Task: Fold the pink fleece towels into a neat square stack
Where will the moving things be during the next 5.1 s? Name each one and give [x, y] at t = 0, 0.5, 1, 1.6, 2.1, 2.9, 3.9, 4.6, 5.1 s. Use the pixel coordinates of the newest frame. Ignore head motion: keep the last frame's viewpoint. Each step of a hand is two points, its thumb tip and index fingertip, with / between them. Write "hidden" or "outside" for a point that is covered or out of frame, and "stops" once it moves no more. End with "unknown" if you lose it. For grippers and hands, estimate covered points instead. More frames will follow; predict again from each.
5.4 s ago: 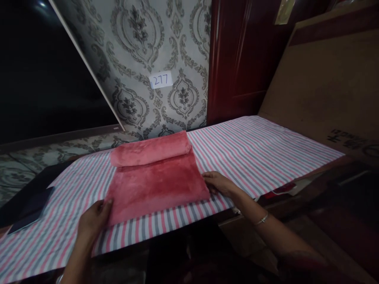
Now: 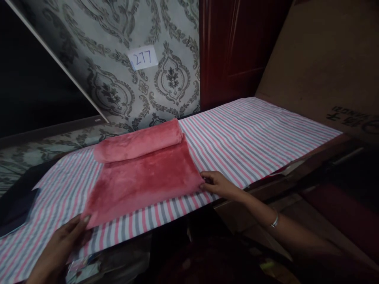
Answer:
pink fleece towel: [144, 174] [149, 171] [147, 170] [146, 169] [146, 169] [152, 171] [142, 179] [143, 174] [146, 171]
left hand: [94, 216]/[90, 220] [101, 217]/[96, 222] [113, 188]/[105, 176] [133, 189]/[124, 176] [156, 189]/[152, 173] [141, 187]/[140, 178] [94, 221]/[84, 207] [91, 190]/[90, 186] [99, 176]/[97, 162]
right hand: [198, 188]/[197, 186] [195, 183]/[205, 187] [172, 181]/[165, 160] [172, 191]/[168, 172] [165, 186]/[158, 173] [169, 128]/[169, 116] [194, 185]/[178, 172] [180, 155]/[180, 145] [176, 137]/[179, 125]

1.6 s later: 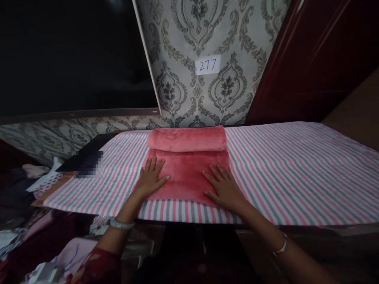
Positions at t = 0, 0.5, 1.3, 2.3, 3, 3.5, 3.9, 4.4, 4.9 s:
left hand: [168, 176]/[163, 162] [187, 183]/[187, 168] [177, 177]/[178, 169] [141, 190]/[135, 176] [142, 164]/[140, 161] [150, 155]/[149, 144] [156, 157]/[151, 145] [152, 164]/[144, 153] [146, 170]/[138, 157]
right hand: [204, 192]/[203, 173] [197, 184]/[193, 170] [213, 131]/[215, 119] [231, 195]/[221, 176] [223, 160]/[222, 150] [221, 142]/[225, 131] [224, 157]/[228, 148] [229, 170]/[233, 156] [232, 180]/[237, 160]

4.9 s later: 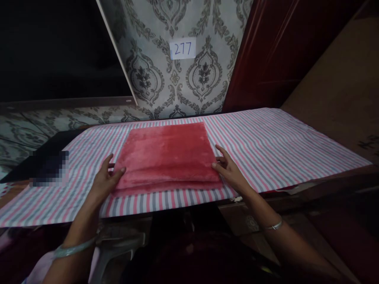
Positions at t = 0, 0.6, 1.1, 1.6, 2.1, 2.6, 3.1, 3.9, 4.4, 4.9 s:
pink fleece towel: [168, 156] [166, 157] [162, 159] [162, 159] [166, 159] [161, 160] [162, 159] [164, 158] stops
left hand: [125, 166]/[113, 154] [160, 185]/[170, 174] [150, 167]/[146, 153] [147, 167]/[144, 153] [180, 128]/[180, 124] [194, 131]/[203, 132] [193, 130]/[201, 131] [193, 128]/[198, 128] stops
right hand: [211, 165]/[215, 146] [210, 179]/[204, 167] [177, 174]/[178, 155] [179, 173]/[178, 155] [190, 135]/[185, 132] [204, 133]/[202, 133] [203, 131]/[201, 133] [203, 127]/[201, 129] [202, 128]/[201, 128] [205, 127]/[199, 123]

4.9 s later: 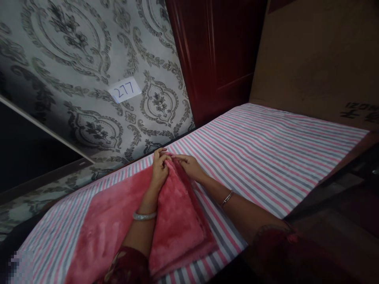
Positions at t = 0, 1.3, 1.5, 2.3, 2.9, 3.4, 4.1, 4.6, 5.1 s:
left hand: [167, 164]/[172, 162] [165, 165]/[170, 162] [168, 165]/[174, 163] [176, 164]/[175, 166] [178, 164]/[178, 166] [179, 167]/[178, 165] [178, 166]/[175, 167] [170, 157]/[169, 156] [165, 174]/[164, 163]
right hand: [179, 162]/[170, 159] [180, 164]/[181, 166] [179, 163]/[181, 166] [178, 164]/[179, 168] [189, 185]/[190, 187] [188, 186]/[188, 184] [189, 187]/[183, 175] [188, 185]/[183, 175] [176, 183]/[173, 174]

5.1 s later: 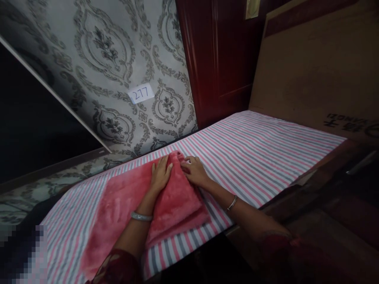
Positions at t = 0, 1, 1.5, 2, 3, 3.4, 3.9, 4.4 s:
left hand: [170, 165]/[169, 156] [170, 175]/[177, 169] [165, 173]/[170, 166] [164, 174]/[169, 166] [167, 175]/[173, 167] [169, 175]/[177, 166] [173, 172]/[178, 164] [176, 209]/[177, 190]
right hand: [179, 172]/[177, 165] [182, 171]/[175, 172] [177, 162]/[175, 163] [176, 159]/[177, 158] [177, 154]/[180, 156] [180, 157]/[181, 157] [180, 184]/[184, 185] [192, 199]/[198, 205]

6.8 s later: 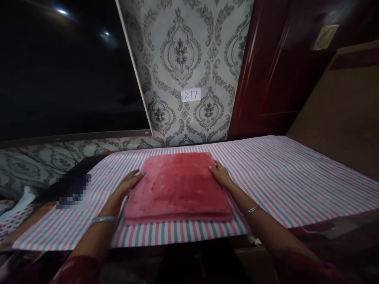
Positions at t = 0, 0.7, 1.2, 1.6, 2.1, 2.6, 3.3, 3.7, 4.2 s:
pink fleece towel: [179, 186] [176, 186] [190, 178] [191, 177] [192, 181] stops
left hand: [145, 169]/[138, 169] [146, 172]/[140, 162] [159, 172]/[151, 169] [161, 185]/[151, 172] [158, 188]/[144, 172] [183, 200]/[177, 182] [181, 197]/[176, 181] [195, 183]/[199, 175] [185, 172]/[189, 161]
right hand: [209, 166]/[212, 159] [207, 171]/[208, 163] [219, 161]/[223, 158] [221, 173]/[221, 165] [223, 179]/[227, 164] [206, 194]/[208, 176] [205, 192]/[206, 175] [188, 209]/[179, 192] [189, 210]/[181, 194]

